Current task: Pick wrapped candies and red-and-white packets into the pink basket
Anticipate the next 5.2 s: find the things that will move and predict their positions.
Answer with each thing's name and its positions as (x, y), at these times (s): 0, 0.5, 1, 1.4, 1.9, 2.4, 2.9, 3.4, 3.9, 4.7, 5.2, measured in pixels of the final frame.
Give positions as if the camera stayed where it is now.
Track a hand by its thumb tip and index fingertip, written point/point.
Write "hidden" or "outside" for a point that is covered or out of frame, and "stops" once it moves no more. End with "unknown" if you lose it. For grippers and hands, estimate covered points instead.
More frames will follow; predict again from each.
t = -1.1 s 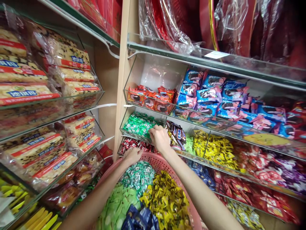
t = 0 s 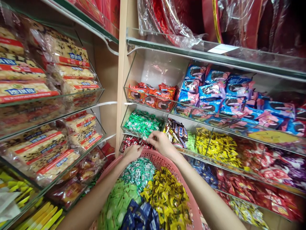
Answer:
green wrapped candy: (145, 138) (136, 169) (137, 165) hidden hidden hidden hidden hidden hidden hidden hidden
right hand: (149, 138)/(149, 140) (140, 172)/(137, 175) (139, 164)/(138, 166) (138, 164)/(140, 165) (147, 144)/(148, 147) (151, 127)/(150, 128) (153, 125)/(151, 127) (147, 174)/(146, 168) (148, 168)/(147, 163) (146, 165)/(146, 159) (147, 133)/(147, 133)

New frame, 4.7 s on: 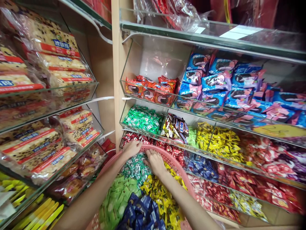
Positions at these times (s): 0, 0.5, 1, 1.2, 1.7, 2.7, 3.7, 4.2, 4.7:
green wrapped candy: hidden hidden hidden hidden (147, 145) (144, 157) hidden hidden hidden
right hand: (146, 160)/(146, 155) (146, 130)/(146, 129) (151, 123)/(149, 122) (151, 122)/(149, 121) (152, 145)/(151, 145) (145, 161)/(145, 160) (153, 124)/(151, 126) (154, 124)/(152, 127) (151, 135)/(151, 138)

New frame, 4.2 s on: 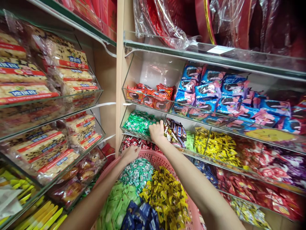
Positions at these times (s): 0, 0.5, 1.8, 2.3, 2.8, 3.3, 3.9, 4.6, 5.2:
pink plastic basket: (144, 195) (144, 196) (143, 193) (143, 191) (142, 191) (139, 186) (140, 186) stops
green wrapped candy: hidden (145, 142) (140, 160) hidden hidden hidden hidden hidden hidden
green wrapped candy: hidden hidden hidden hidden hidden hidden hidden (144, 125) (153, 147)
right hand: (153, 128)/(151, 131) (151, 139)/(150, 141) (142, 162)/(141, 161) (142, 162)/(141, 160) (142, 137)/(143, 138) (138, 130)/(140, 130) (139, 129)/(141, 129) (145, 127)/(145, 128) (155, 152)/(156, 155)

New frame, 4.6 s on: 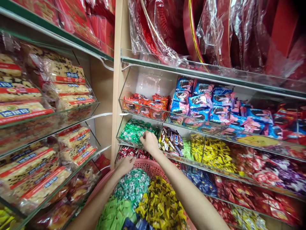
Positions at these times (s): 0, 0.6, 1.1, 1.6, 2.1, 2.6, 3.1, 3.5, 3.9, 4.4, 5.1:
pink plastic basket: (139, 204) (140, 205) (142, 207) (142, 207) (143, 209) (145, 210) (145, 210) (145, 208) (145, 206) (145, 206) (141, 206)
green wrapped candy: (142, 135) (151, 159) (151, 169) (150, 172) (151, 175) hidden hidden hidden hidden hidden hidden
left hand: (136, 157)/(134, 163) (137, 158)/(134, 163) (140, 158)/(138, 164) (140, 158)/(138, 164) (142, 158)/(139, 165) (141, 158)/(138, 165) (140, 154)/(138, 165) (141, 154)/(138, 165) (141, 154)/(138, 164) (140, 154)/(137, 164) (135, 156)/(134, 162)
right hand: (142, 137)/(142, 138) (154, 164)/(155, 167) (156, 173)/(156, 169) (156, 175)/(152, 171) (157, 176)/(152, 172) (153, 173)/(150, 171) (138, 175)/(135, 175) (135, 174)/(131, 170) (134, 174)/(130, 167) (134, 176)/(130, 168) (144, 136)/(143, 133)

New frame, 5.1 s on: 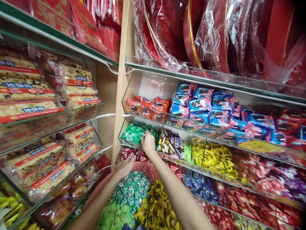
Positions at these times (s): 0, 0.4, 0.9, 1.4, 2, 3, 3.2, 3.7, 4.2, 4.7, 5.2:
green wrapped candy: hidden hidden hidden (148, 159) (139, 174) (137, 171) hidden hidden hidden hidden hidden
green wrapped candy: hidden hidden hidden hidden hidden hidden hidden hidden hidden (144, 135) (152, 151)
right hand: (144, 137)/(143, 134) (145, 136)/(146, 135) (147, 134)/(147, 135) (147, 158)/(146, 162) (142, 172)/(143, 177) (139, 167)/(140, 172) (140, 163)/(142, 171) (145, 136)/(143, 136) (144, 138)/(143, 138) (144, 136)/(143, 137) (149, 147)/(147, 148)

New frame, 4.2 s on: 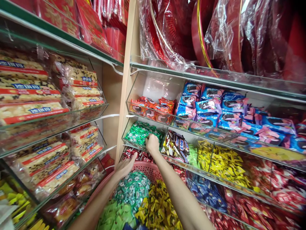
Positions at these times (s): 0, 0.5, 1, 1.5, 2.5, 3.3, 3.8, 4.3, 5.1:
pink plastic basket: (139, 206) (138, 207) (140, 208) (143, 214) (146, 218) (146, 218) (145, 214) (144, 212) (142, 209)
green wrapped candy: hidden (148, 136) (156, 153) (150, 159) (145, 177) hidden hidden hidden hidden
left hand: (135, 155)/(134, 168) (136, 155)/(133, 166) (139, 155)/(136, 165) (143, 156)/(140, 166) (147, 157)/(144, 166) stops
right hand: (148, 139)/(147, 139) (148, 137)/(147, 138) (153, 148)/(151, 150) (157, 161)/(155, 163) (150, 178)/(146, 179) (135, 189)/(135, 178) (139, 183)/(138, 180) (151, 139)/(149, 137) (152, 137)/(150, 136)

